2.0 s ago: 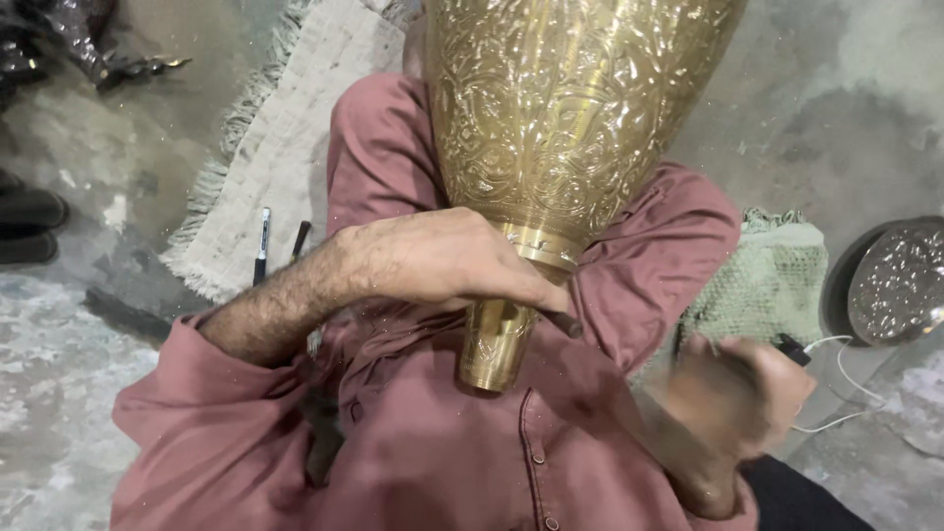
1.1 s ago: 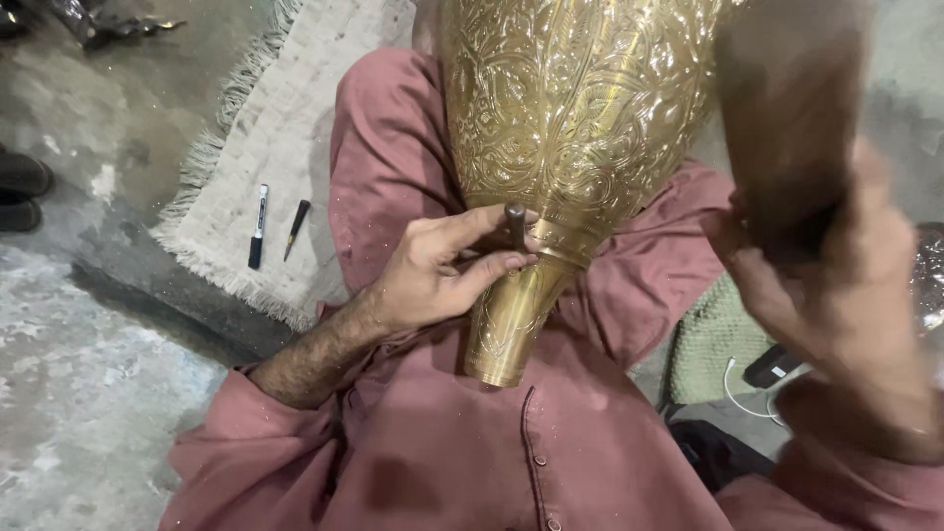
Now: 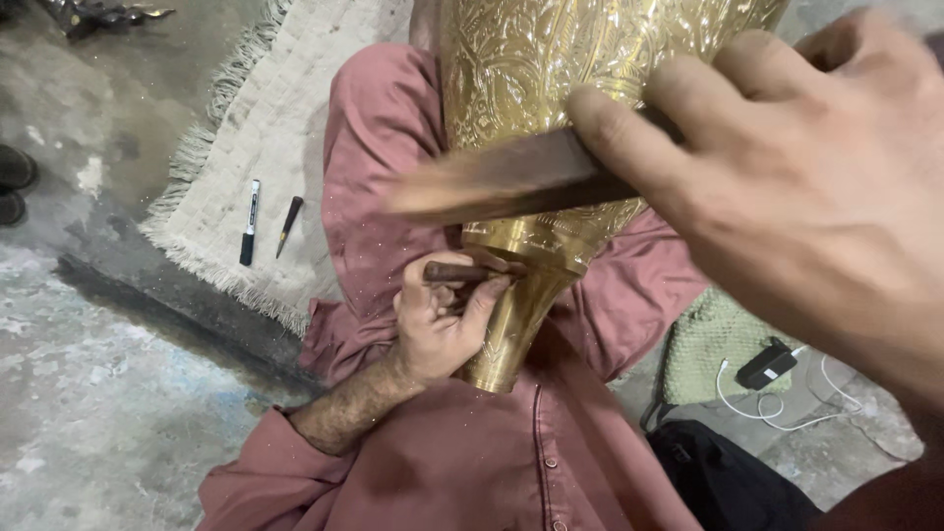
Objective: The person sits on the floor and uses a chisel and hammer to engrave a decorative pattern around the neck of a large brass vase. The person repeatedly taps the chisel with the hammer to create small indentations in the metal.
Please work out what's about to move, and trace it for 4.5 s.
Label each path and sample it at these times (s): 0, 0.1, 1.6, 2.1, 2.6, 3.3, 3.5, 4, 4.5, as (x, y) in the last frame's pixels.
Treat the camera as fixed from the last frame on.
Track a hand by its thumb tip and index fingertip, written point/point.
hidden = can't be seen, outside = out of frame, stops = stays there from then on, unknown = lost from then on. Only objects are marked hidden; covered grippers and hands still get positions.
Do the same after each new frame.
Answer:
dark metal chisel: (460, 273) (460, 276) (598, 286) (606, 319) (606, 322) (579, 260) (548, 243) (484, 249) (463, 281)
wooden mallet stick: (590, 165) (534, 182) (699, 281) (696, 313) (696, 350) (732, 241) (713, 207) (666, 157) (584, 169)
left hand: (497, 280)/(471, 259) (497, 282)/(477, 261) (555, 289)/(616, 277) (557, 303)/(637, 311) (563, 298)/(620, 312) (544, 278)/(585, 243) (527, 272)/(545, 226) (502, 271)/(488, 238) (497, 284)/(488, 260)
right hand: (657, 168)/(600, 83) (633, 191)/(565, 98) (695, 296)/(749, 263) (680, 323)/(724, 296) (677, 320)/(779, 311) (742, 255)/(785, 220) (745, 226)/(755, 161) (719, 158)/(666, 93) (631, 177)/(558, 111)

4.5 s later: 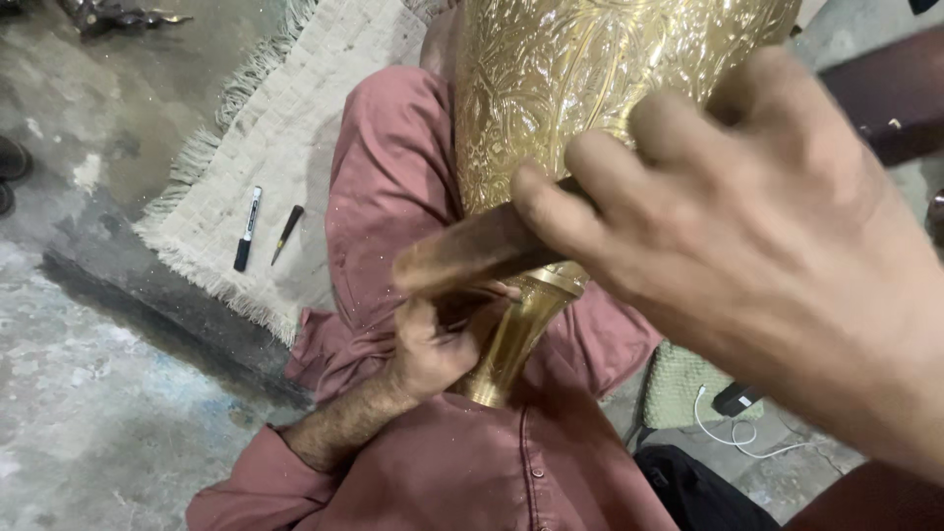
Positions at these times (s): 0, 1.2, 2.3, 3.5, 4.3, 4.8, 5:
dark metal chisel: (465, 299) (471, 293) (445, 347) (553, 277) (550, 279) (537, 281) (532, 279)
wooden mallet stick: (590, 207) (550, 208) (575, 254) (791, 222) (719, 207) (661, 231) (641, 220)
left hand: (496, 304)/(490, 282) (494, 307)/(496, 292) (500, 322)/(495, 285) (535, 303)/(553, 258) (533, 309)/(548, 261) (527, 312)/(528, 266) (527, 306)/(529, 260)
right hand: (632, 216)/(569, 154) (628, 200)/(549, 145) (619, 259)/(513, 205) (689, 263)/(707, 223) (674, 257)/(699, 190) (673, 248)/(677, 183) (674, 246)/(663, 183)

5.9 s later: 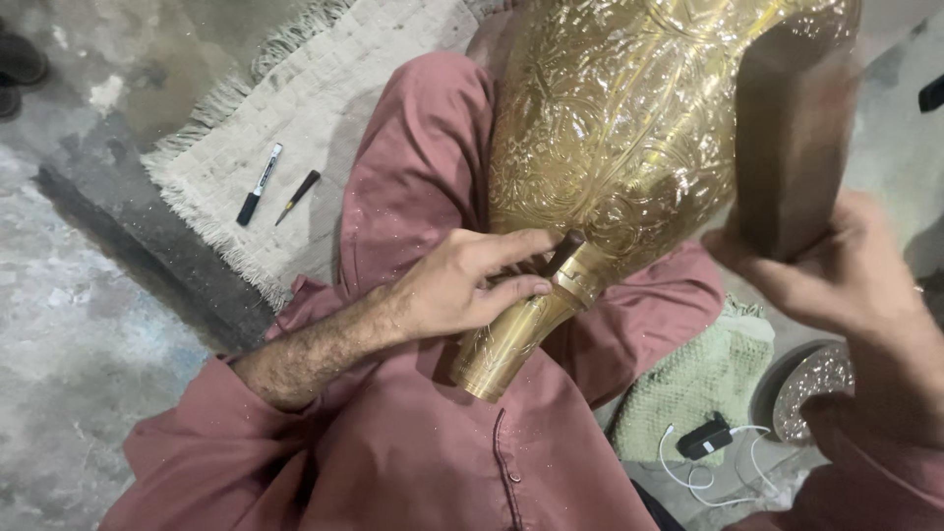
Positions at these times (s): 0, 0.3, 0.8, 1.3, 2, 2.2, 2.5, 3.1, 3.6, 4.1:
dark metal chisel: (561, 257) (547, 261) (534, 257) (524, 260) (531, 254) (529, 252) (522, 267) (508, 270) (503, 296) (499, 301)
wooden mallet stick: (794, 140) (670, 225) (668, 201) (682, 143) (656, 129) (628, 141) (635, 210) (637, 195) (653, 248) (684, 265)
left hand: (540, 288)/(555, 240) (541, 289)/(543, 242) (529, 289)/(525, 243) (521, 293)/(523, 245) (526, 288)/(523, 241) (525, 290)/(519, 241) (523, 295)/(516, 250) (518, 303)/(512, 272) (518, 314)/(513, 284) (520, 308)/(514, 281)
right hand: (729, 249)/(743, 235) (716, 249)/(729, 207) (714, 237)/(725, 198) (697, 234)/(726, 191) (679, 224)/(699, 193) (673, 219)/(689, 196) (684, 218)/(695, 192) (700, 221)/(702, 199) (710, 236)/(713, 212) (752, 266)/(756, 237)

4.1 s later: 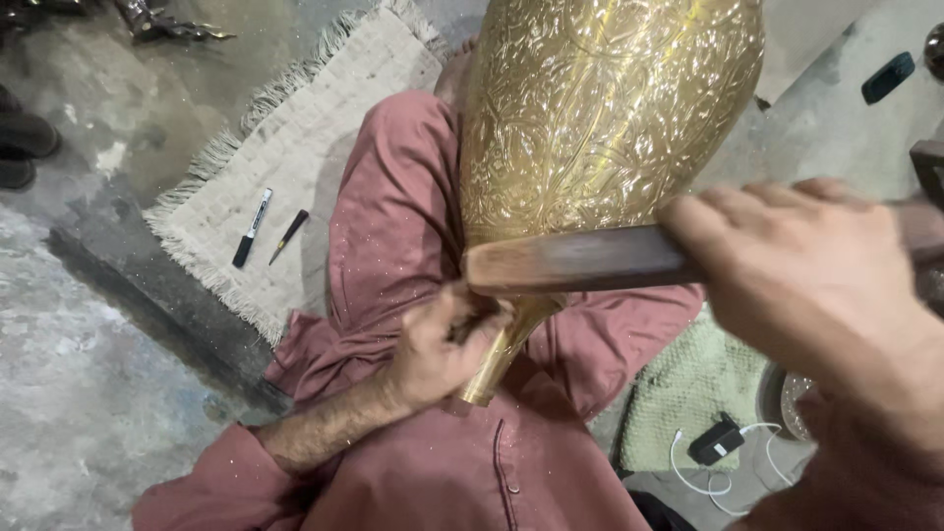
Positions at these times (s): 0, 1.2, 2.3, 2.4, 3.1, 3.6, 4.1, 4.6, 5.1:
dark metal chisel: (478, 308) (569, 343) (532, 306) (539, 294) (505, 267) (512, 278) (523, 283) (531, 284) (549, 284)
wooden mallet stick: (642, 255) (720, 398) (664, 328) (741, 321) (667, 196) (645, 233) (659, 259) (656, 254) (775, 266)
left hand: (499, 313)/(490, 288) (526, 325)/(595, 341) (510, 322)/(559, 291) (509, 317)/(549, 283) (493, 295)/(510, 254) (496, 305)/(515, 271) (499, 312)/(524, 276) (510, 306)/(531, 261) (522, 307)/(546, 269)
right hand: (701, 249)/(702, 222) (654, 367)/(687, 362) (698, 337)/(715, 306) (708, 335)/(721, 287) (690, 249)/(708, 218) (690, 262)/(687, 219) (709, 295)/(701, 245) (669, 322)/(707, 261) (681, 323)/(702, 296)

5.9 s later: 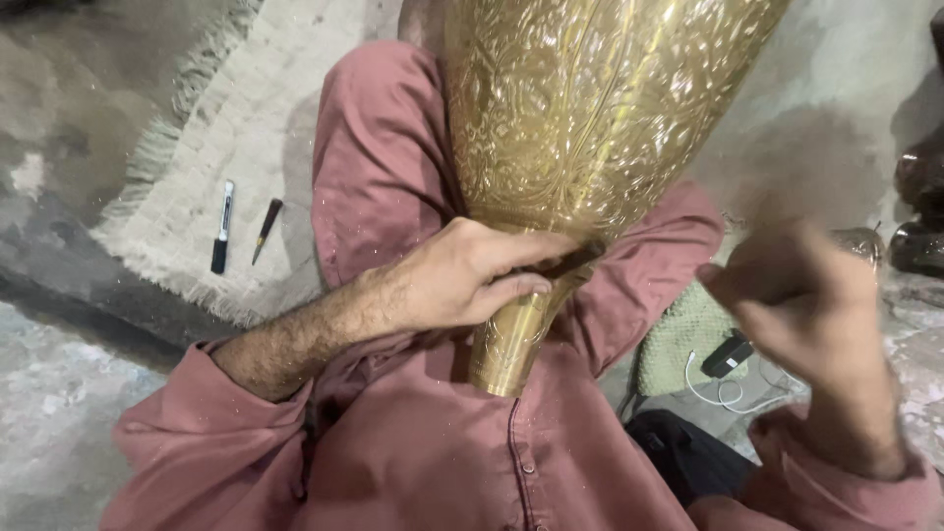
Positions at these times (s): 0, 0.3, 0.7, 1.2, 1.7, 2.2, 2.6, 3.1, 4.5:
dark metal chisel: (572, 261) (566, 272) (560, 272) (562, 285) (549, 304) (545, 319) (539, 340) (346, 145) (359, 150)
wooden mallet stick: (782, 236) (737, 265) (692, 255) (701, 277) (759, 322) (772, 393) (696, 396) (681, 268) (633, 251)
left hand: (544, 288)/(569, 252) (539, 298)/(572, 251) (534, 294)/(566, 250) (533, 306)/(570, 272) (522, 318)/(560, 300) (504, 311)/(563, 310) (484, 323)/(552, 330) (367, 167)/(350, 130) (382, 186)/(364, 135)
right hand: (723, 277)/(750, 256) (742, 288)/(766, 258) (714, 292)/(731, 260) (727, 299)/(734, 272) (730, 320)/(756, 279) (720, 346)/(748, 321) (717, 368)/(742, 335) (625, 290)/(637, 287) (607, 273)/(609, 265)

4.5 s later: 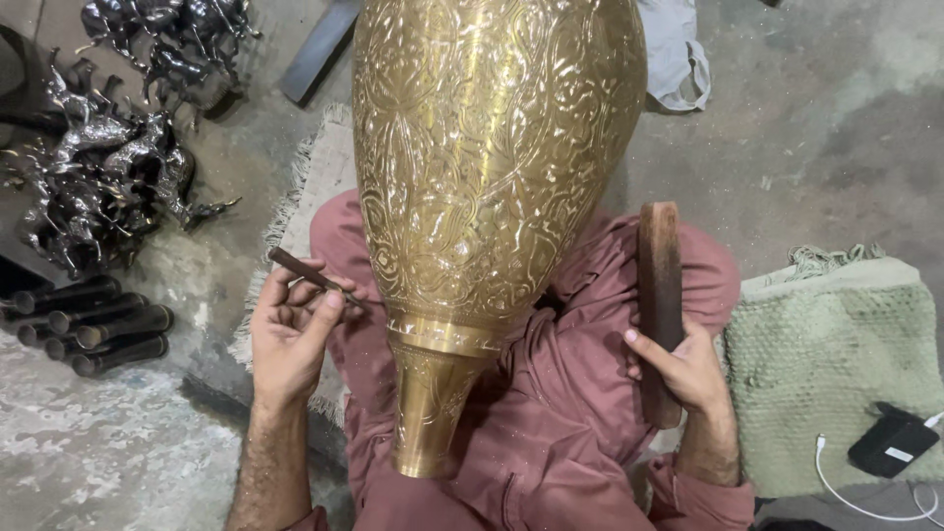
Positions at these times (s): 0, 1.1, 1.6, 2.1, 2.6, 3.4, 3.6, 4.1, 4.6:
dark metal chisel: (313, 276) (352, 311) (405, 331) (433, 327) (446, 327) (462, 322) (458, 333) stops
wooden mallet stick: (661, 307) (674, 301) (693, 344) (589, 271) (640, 165) (600, 255) (640, 207) (646, 217) (644, 224)
left hand: (334, 297)/(319, 264) (366, 336)/(361, 305) (407, 362)/(413, 326) (429, 355)/(431, 305) (437, 357)/(443, 306) (448, 361)/(459, 314) stops
right hand: (632, 336)/(638, 326) (639, 332)/(650, 321) (631, 376)/(651, 343) (614, 312)/(634, 264) (615, 299)/(618, 258) (602, 290)/(604, 252) (602, 289)/(602, 266) (596, 293)/(606, 277) (592, 301)/(592, 276)

